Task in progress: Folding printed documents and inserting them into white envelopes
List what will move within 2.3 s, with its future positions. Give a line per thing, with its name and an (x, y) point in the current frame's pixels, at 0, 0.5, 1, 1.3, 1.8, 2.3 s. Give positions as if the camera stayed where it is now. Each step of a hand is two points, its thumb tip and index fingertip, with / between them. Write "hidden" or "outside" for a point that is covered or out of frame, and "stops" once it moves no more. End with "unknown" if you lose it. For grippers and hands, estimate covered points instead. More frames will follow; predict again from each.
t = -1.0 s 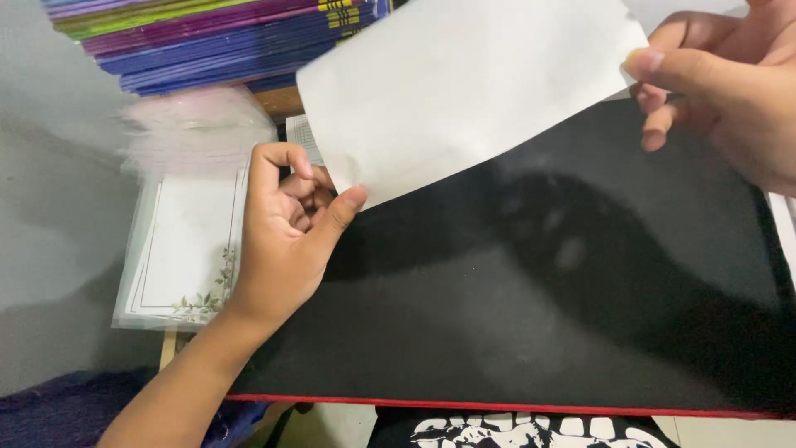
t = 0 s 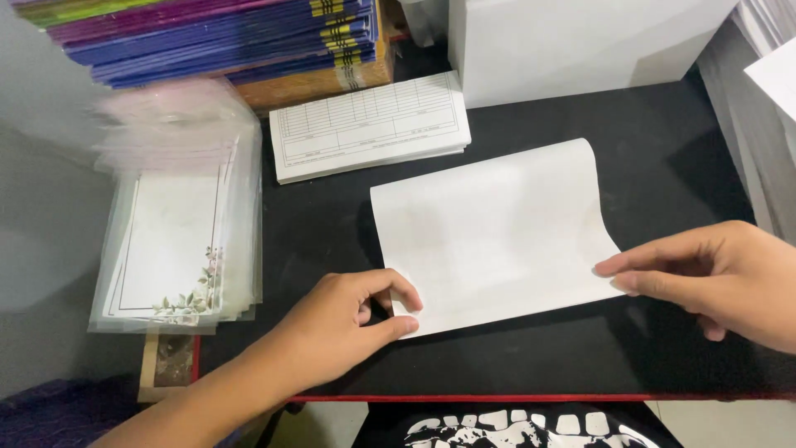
white printed paper sheet: (491, 236) (498, 242) (505, 227) (520, 230) stops
left hand: (413, 323)/(417, 315) (414, 325)/(416, 311) (439, 301)/(422, 306) (458, 303)/(468, 293) (457, 302)/(467, 296) (451, 299)/(463, 291)
right hand: (615, 278)/(596, 280) (615, 299)/(590, 287) (644, 329)/(598, 278) (656, 315)/(620, 278) (679, 317)/(645, 296) (641, 309)/(639, 270)

